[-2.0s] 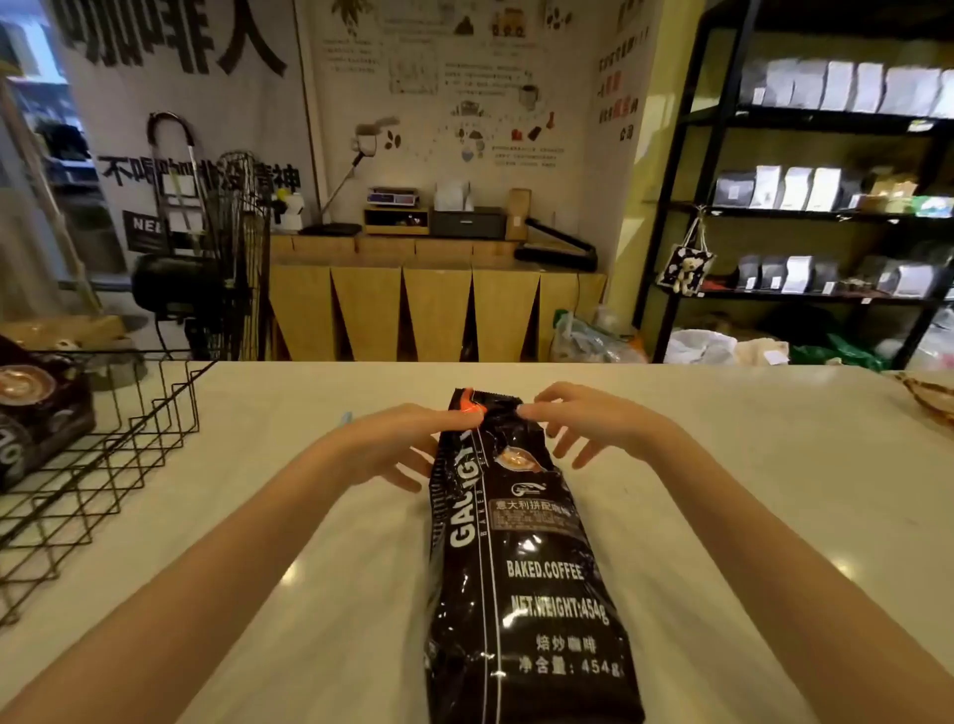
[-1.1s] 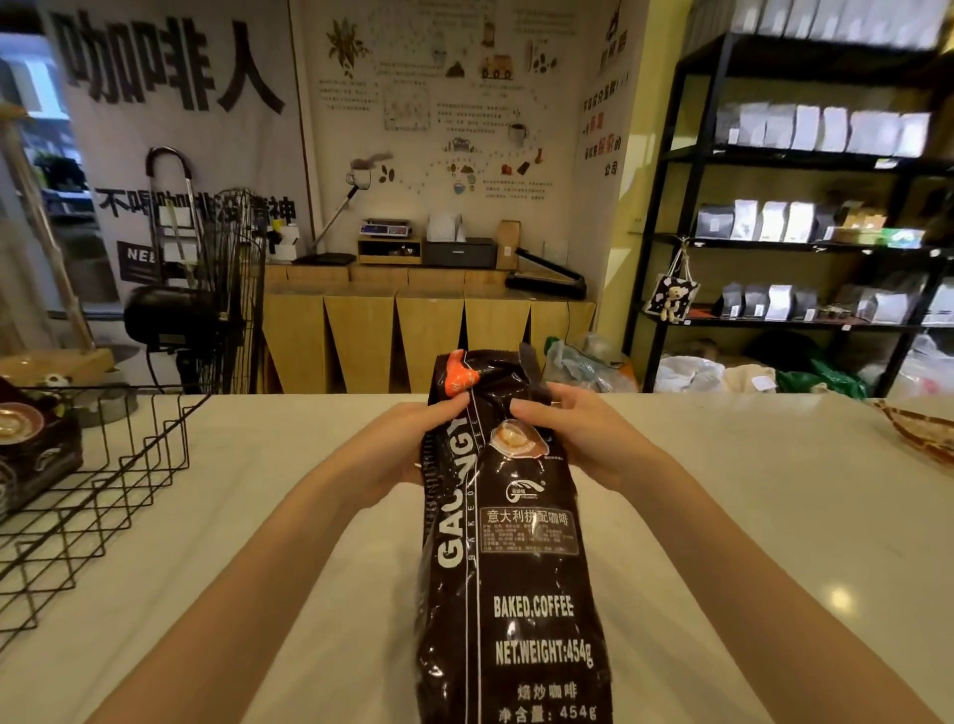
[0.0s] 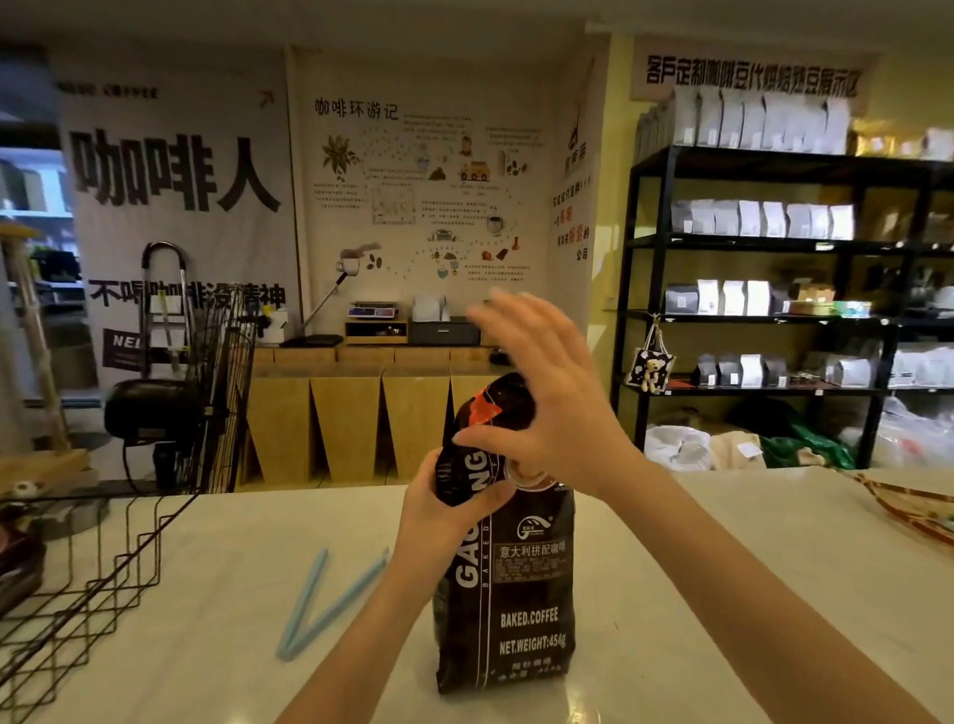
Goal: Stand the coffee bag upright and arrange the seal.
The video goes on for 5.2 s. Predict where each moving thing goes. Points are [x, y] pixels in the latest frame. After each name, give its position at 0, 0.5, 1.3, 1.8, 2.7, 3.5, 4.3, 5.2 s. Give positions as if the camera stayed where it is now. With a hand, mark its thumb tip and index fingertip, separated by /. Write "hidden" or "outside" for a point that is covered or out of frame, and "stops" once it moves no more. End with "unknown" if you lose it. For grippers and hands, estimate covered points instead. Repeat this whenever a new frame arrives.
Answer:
dark brown coffee bag: [507, 537] [509, 538] [530, 546] [523, 557] [531, 539] [535, 546] [537, 546] [518, 549]
left hand: [519, 487]/[486, 448] [520, 493]/[499, 467] [532, 493]/[535, 480] [500, 470]/[520, 497] [504, 506]/[493, 463] [500, 517]/[518, 513] [506, 497]/[502, 510] [494, 415]/[506, 436]
right hand: [454, 424]/[469, 310] [413, 376]/[427, 356] [468, 336]/[480, 354] [450, 377]/[464, 398] [488, 302]/[492, 338] [479, 310]/[481, 339] [474, 307]/[479, 338] [551, 393]/[539, 393]

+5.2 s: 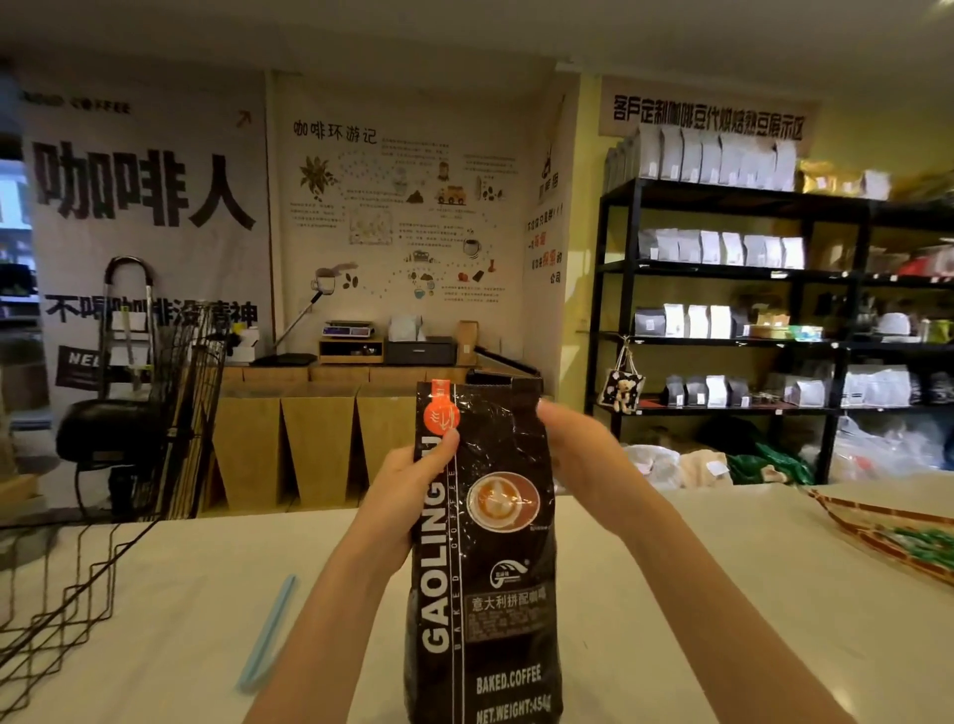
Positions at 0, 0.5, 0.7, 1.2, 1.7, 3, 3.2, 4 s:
dark brown coffee bag: [486, 567] [474, 575] [471, 574] [478, 591] [477, 577] [471, 575] stops
left hand: [465, 435]/[476, 455] [452, 428]/[472, 449] [466, 425]/[458, 431] [460, 422]/[465, 436] [524, 396]/[500, 336] [534, 373]/[515, 404] [528, 367]/[513, 395] [480, 353]/[466, 334]
right hand: [520, 413]/[509, 413] [499, 453]/[488, 460] [495, 444]/[482, 458] [490, 445]/[493, 460] [492, 440]/[486, 461] [508, 519]/[521, 519] [502, 515]/[505, 506] [510, 500]/[499, 508]

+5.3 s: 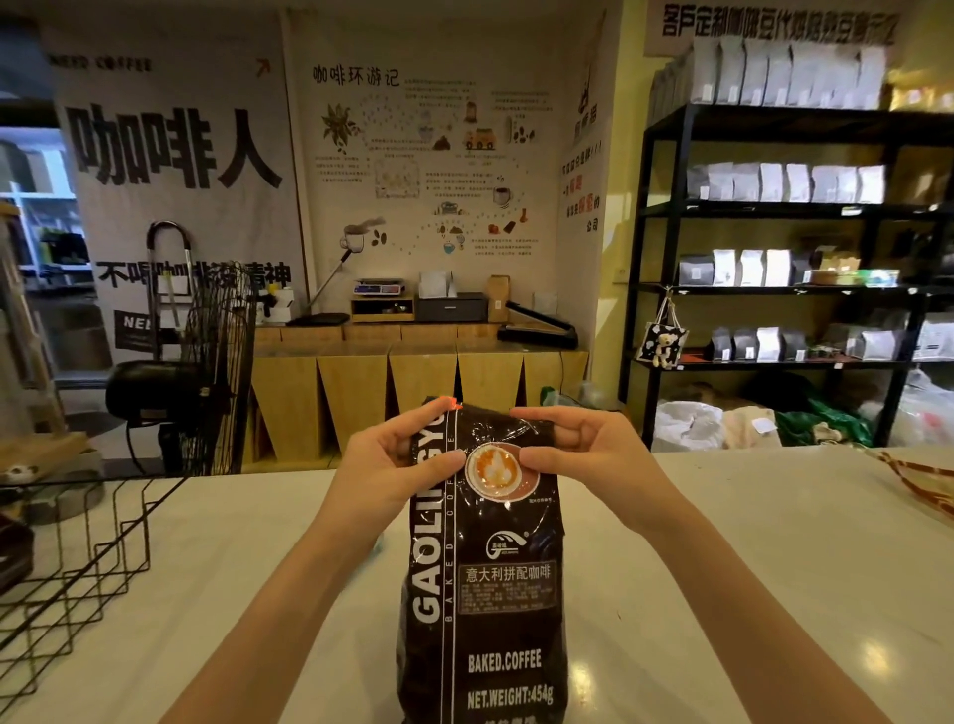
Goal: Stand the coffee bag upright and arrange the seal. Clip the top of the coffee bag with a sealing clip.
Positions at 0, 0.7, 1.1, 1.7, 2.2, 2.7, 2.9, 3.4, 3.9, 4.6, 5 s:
dark brown coffee bag: [484, 567] [485, 586] [488, 592] [498, 600] [500, 602] [502, 611] stops
light blue sealing clip: [302, 608] [302, 608] [302, 608] [302, 608] [302, 608] [302, 608] [302, 608] [305, 589] [331, 454] [295, 430] [389, 497]
left hand: [460, 464]/[454, 397] [465, 467]/[465, 452] [465, 429]/[481, 443] [467, 432]/[478, 440] [440, 425]/[459, 462] [407, 410]/[438, 432] [348, 537]/[335, 532] [298, 603]/[292, 590] [326, 452]/[341, 438] [262, 412]/[267, 356] [360, 459]/[381, 438]
right hand: [521, 454]/[511, 408] [523, 449]/[505, 444] [520, 447]/[497, 435] [519, 444]/[501, 438] [510, 446]/[504, 442] [508, 443]/[504, 447] stops

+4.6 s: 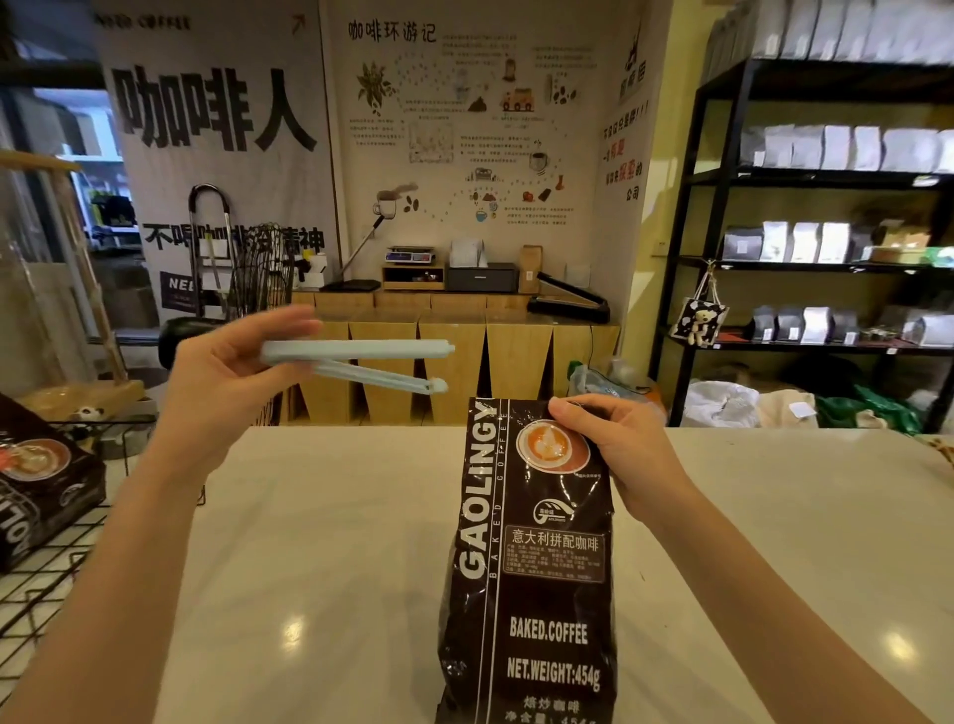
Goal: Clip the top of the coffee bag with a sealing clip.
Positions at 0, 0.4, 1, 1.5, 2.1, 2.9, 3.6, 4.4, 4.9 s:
dark brown coffee bag: [532, 560] [532, 561] [530, 569] [528, 571] [524, 569] [519, 575] stops
light blue sealing clip: [358, 361] [451, 419] [537, 469] [545, 435] [533, 435] [541, 446] [570, 442] [585, 443] [576, 463]
left hand: [310, 362]/[314, 308] [400, 411]/[420, 391] [482, 420]/[489, 380] [496, 412]/[491, 418] [491, 415]/[486, 411] [489, 418]/[483, 406] [576, 442]/[572, 407] [577, 437]/[563, 416] [535, 437]/[468, 335]
right hand: [546, 403]/[545, 409] [545, 406]/[544, 410] [541, 403]/[541, 405] [540, 398]/[542, 404] [563, 424]/[524, 395] [585, 443]/[582, 430] [576, 436]/[577, 426] stops

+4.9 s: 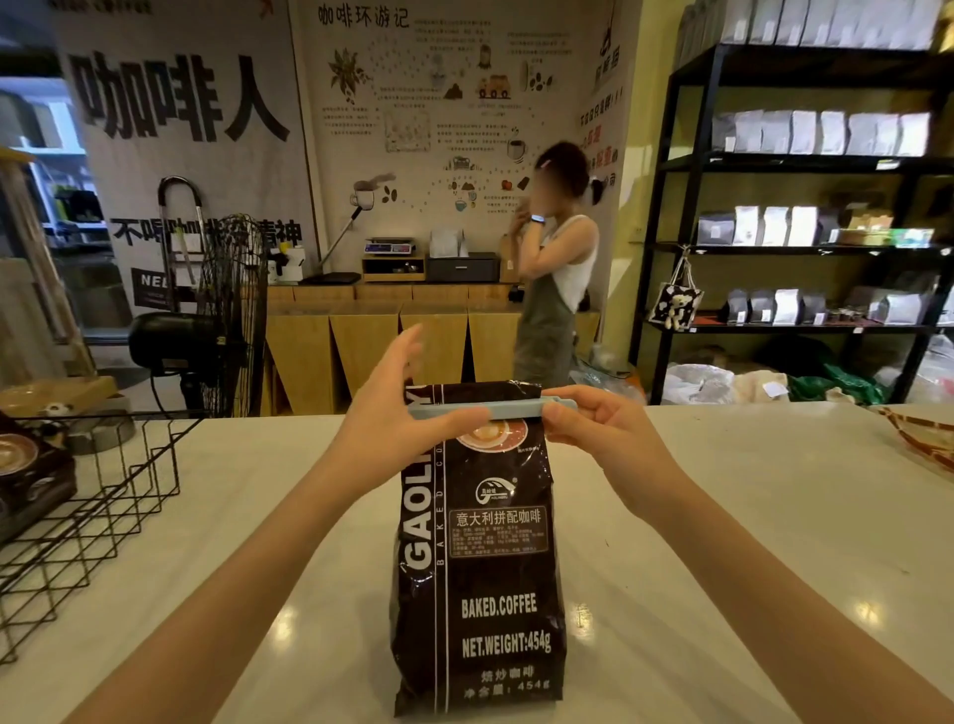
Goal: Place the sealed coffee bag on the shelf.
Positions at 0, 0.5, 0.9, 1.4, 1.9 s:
dark brown coffee bag: [480, 540] [475, 538] [393, 492] outside outside
light blue sealing clip: [492, 409] [470, 411] [384, 365] outside outside
left hand: [493, 409]/[430, 315] [453, 503]/[437, 454] [375, 459]/[343, 412] outside outside
right hand: [540, 405]/[529, 399] [512, 424]/[506, 419] [440, 465]/[433, 433] outside outside

